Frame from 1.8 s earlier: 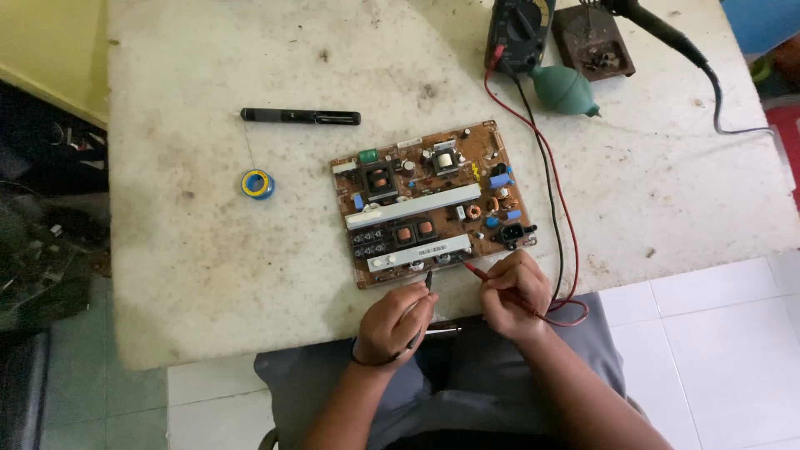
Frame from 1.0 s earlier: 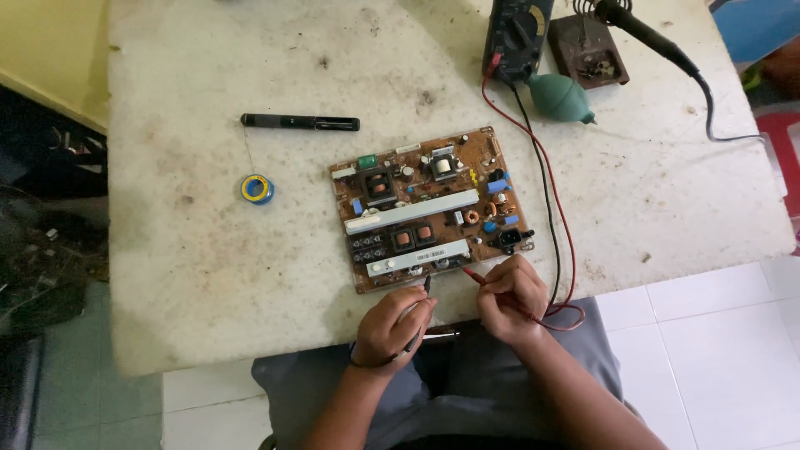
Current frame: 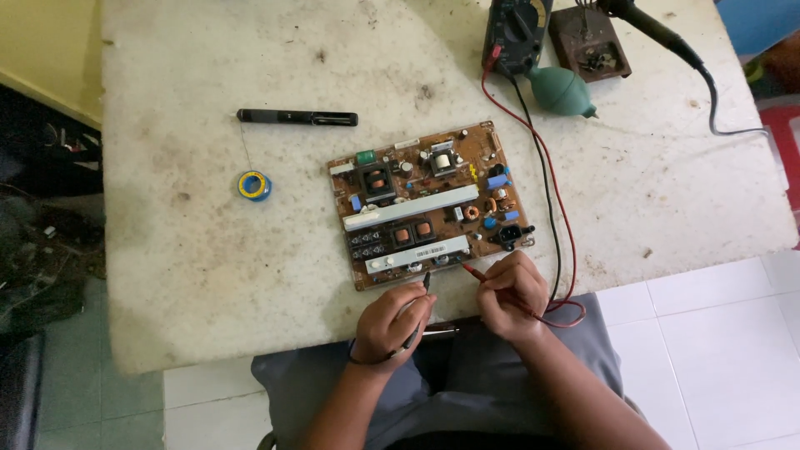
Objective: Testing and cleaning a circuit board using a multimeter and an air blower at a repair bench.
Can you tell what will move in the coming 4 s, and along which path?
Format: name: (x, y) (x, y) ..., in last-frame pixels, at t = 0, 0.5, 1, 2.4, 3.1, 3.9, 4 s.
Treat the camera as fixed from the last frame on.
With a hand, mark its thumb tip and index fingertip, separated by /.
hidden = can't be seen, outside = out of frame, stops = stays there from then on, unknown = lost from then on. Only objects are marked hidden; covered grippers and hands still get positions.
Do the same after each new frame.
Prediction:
black multimeter probe: (420, 309) (419, 308) (418, 240) (429, 235) stops
left hand: (434, 305)/(430, 296) (433, 309)/(429, 295) (450, 227)/(439, 228) (457, 226)/(447, 227) stops

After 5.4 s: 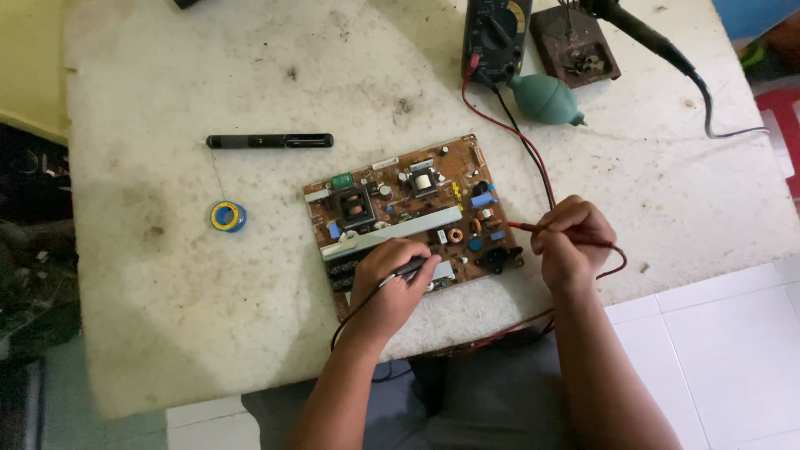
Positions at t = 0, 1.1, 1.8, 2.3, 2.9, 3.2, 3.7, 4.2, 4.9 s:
red multimeter probe: (550, 233) (550, 198) (547, 210) stops
right hand: (537, 235)/(555, 236) (541, 203)/(546, 204) (533, 214)/(544, 218) (531, 213)/(542, 215) (534, 209)/(544, 213) stops

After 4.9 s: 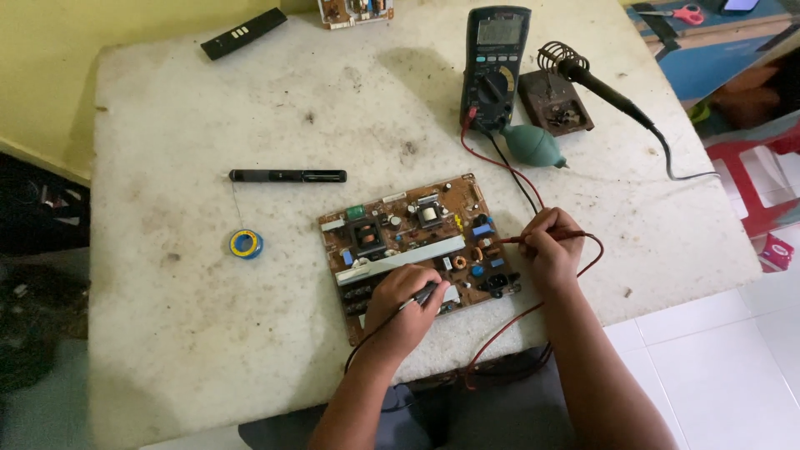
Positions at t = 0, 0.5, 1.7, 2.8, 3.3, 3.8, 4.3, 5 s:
red multimeter probe: (539, 238) (546, 233) (526, 211) (527, 211) (526, 212) (523, 212) (528, 216) (545, 202)
black multimeter probe: (424, 292) (424, 294) (425, 292) (426, 292) (425, 294) (343, 308) (282, 297) (262, 242)
left hand: (447, 281)/(441, 280) (448, 281)/(441, 280) (448, 280)/(441, 281) (448, 281)/(441, 281) (446, 283)/(442, 282) (379, 291)/(363, 286) (301, 285)/(286, 282) (281, 235)/(274, 236)
right hand: (526, 238)/(534, 238) (531, 234)/(540, 232) (512, 211)/(516, 206) (510, 211)/(515, 207) (513, 211)/(516, 206) (516, 208)/(518, 207) (545, 200)/(538, 208) (531, 204)/(539, 199)

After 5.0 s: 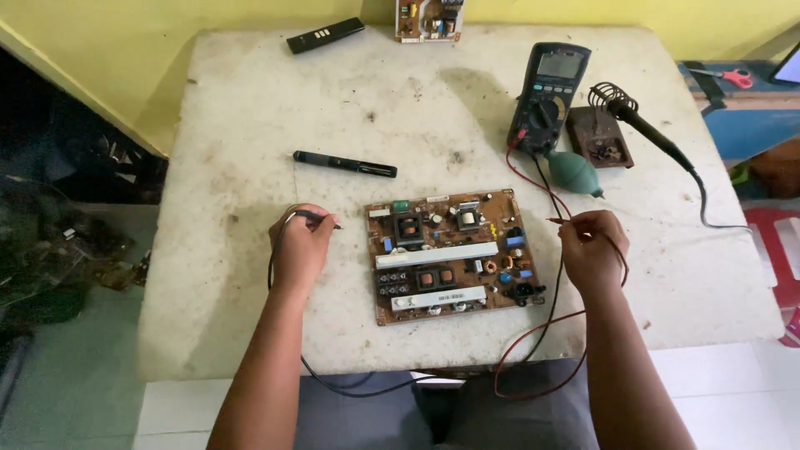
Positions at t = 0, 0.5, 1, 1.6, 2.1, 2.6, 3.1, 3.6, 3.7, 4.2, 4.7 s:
black multimeter probe: (316, 219) (335, 224) stops
green rubber air blower: (574, 172) (574, 172) (574, 172) (569, 156) (446, 177) (401, 185) (400, 178) (401, 189) (399, 189) (400, 201) (397, 227)
left hand: (334, 216)/(327, 216) (349, 220)/(347, 224) (347, 220)/(346, 226) stops
right hand: (568, 226)/(577, 222) (553, 250)/(572, 230) (574, 195)/(579, 180) (555, 188)/(563, 156) (419, 195)/(436, 182) (384, 204)/(404, 185) (378, 189)/(403, 178) (384, 195)/(406, 189) (381, 198)/(405, 189) (378, 213)/(402, 203) (367, 254)/(386, 216)

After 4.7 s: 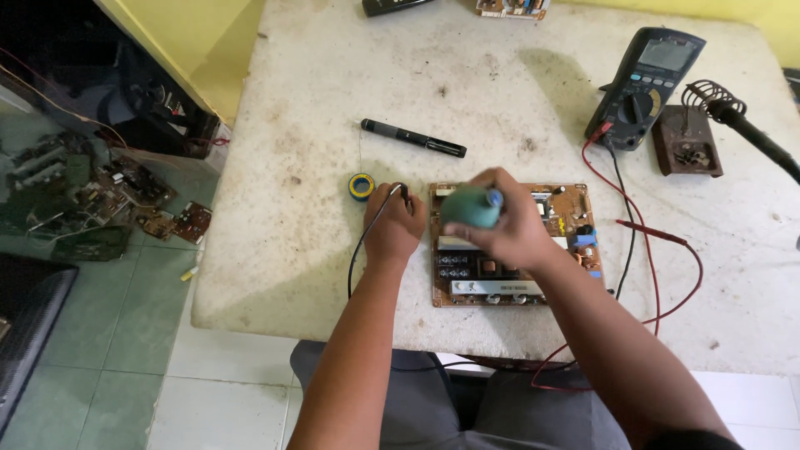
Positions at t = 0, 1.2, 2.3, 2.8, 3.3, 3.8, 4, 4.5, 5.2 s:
green rubber air blower: (470, 207) (558, 330) (581, 354) (620, 351) (649, 338) (653, 307) (643, 292) (623, 270) (601, 271)
right hand: (443, 232)/(468, 194) (530, 330)/(554, 302) (552, 346)/(577, 350) (584, 341)/(625, 344) (613, 333)/(651, 324) (617, 296)/(641, 301) (608, 289)/(642, 291) (589, 269)/(621, 271) (573, 266)/(598, 270)

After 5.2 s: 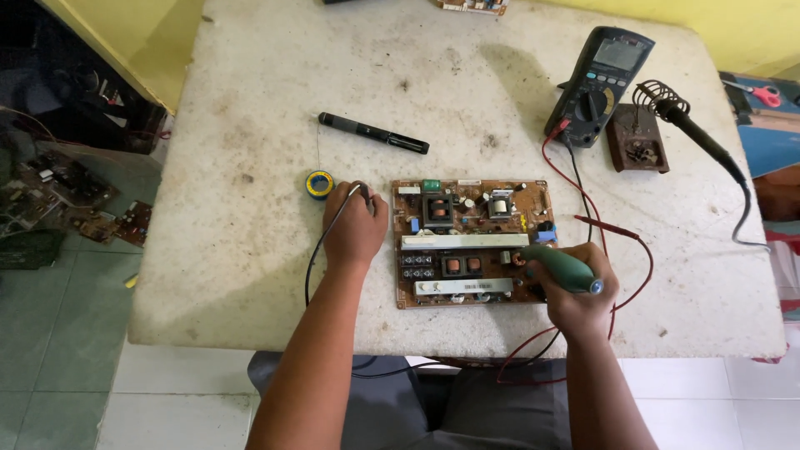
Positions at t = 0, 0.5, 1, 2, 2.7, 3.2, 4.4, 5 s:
green rubber air blower: (560, 267) (562, 269) (515, 288) (484, 284) (444, 283) (422, 286) (555, 278) (542, 264)
right hand: (533, 263)/(557, 266) (533, 263)/(562, 267) (501, 280)/(513, 282) (469, 274)/(478, 279) (437, 280)/(436, 278) (417, 284)/(416, 280) (518, 282)/(560, 259) (522, 255)/(546, 260)

